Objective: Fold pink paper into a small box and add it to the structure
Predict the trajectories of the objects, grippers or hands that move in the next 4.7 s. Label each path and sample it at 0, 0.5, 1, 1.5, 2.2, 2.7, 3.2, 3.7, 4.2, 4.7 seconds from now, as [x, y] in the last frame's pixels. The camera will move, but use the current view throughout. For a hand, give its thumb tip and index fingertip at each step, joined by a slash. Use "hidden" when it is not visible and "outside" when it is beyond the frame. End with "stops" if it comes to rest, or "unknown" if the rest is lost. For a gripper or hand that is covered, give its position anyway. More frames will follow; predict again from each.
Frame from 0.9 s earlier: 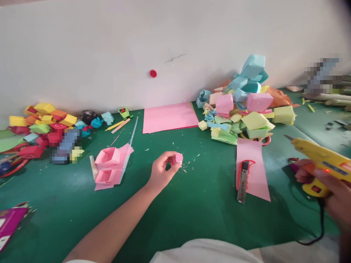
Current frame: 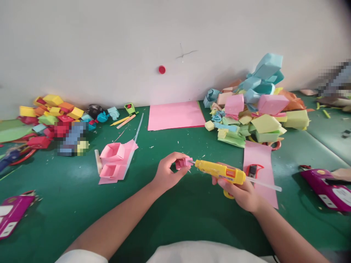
small folded pink paper box: [184, 162] [184, 162] [184, 162] [184, 162] [185, 162] [193, 175] [203, 191] [208, 194] [210, 181] [202, 181]
yellow hot glue gun: [224, 174] [225, 174] [227, 172] [227, 172] [236, 161] [219, 167] stops
left hand: [189, 166]/[189, 160] [190, 166]/[188, 161] [189, 165]/[188, 160] [189, 164]/[187, 160] [189, 165]/[189, 161] [199, 180]/[200, 172] [205, 195]/[210, 186] [209, 198]/[214, 187] [137, 180]/[133, 172] [117, 178]/[105, 172]
right hand: [218, 180]/[215, 186] [220, 179]/[220, 187] [221, 177]/[223, 188] [222, 178]/[223, 187] [227, 166]/[225, 167] [225, 175]/[219, 161] [206, 190]/[199, 193] [207, 194]/[201, 198] [209, 180]/[211, 188] [200, 179]/[202, 185]

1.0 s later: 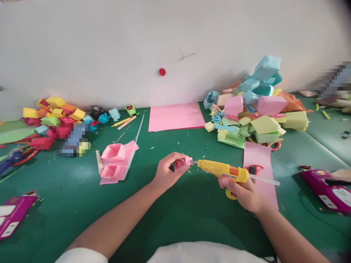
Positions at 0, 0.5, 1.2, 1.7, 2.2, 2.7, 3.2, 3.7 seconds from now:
small folded pink paper box: [184, 162] [184, 162] [185, 163] [193, 175] [203, 190] [207, 193] [209, 181] [201, 181]
yellow hot glue gun: [226, 172] [227, 172] [236, 161] [219, 168] stops
left hand: [189, 165]/[188, 161] [189, 165]/[187, 160] [189, 165]/[189, 161] [198, 180]/[199, 172] [204, 194]/[210, 185] [209, 198]/[213, 186] [138, 180]/[134, 172] [118, 179]/[106, 173]
right hand: [221, 177]/[223, 188] [222, 178]/[223, 188] [227, 166]/[225, 168] [225, 176]/[218, 162] [205, 190]/[198, 193] [206, 194]/[200, 198] [209, 179]/[210, 187] [199, 179]/[201, 186]

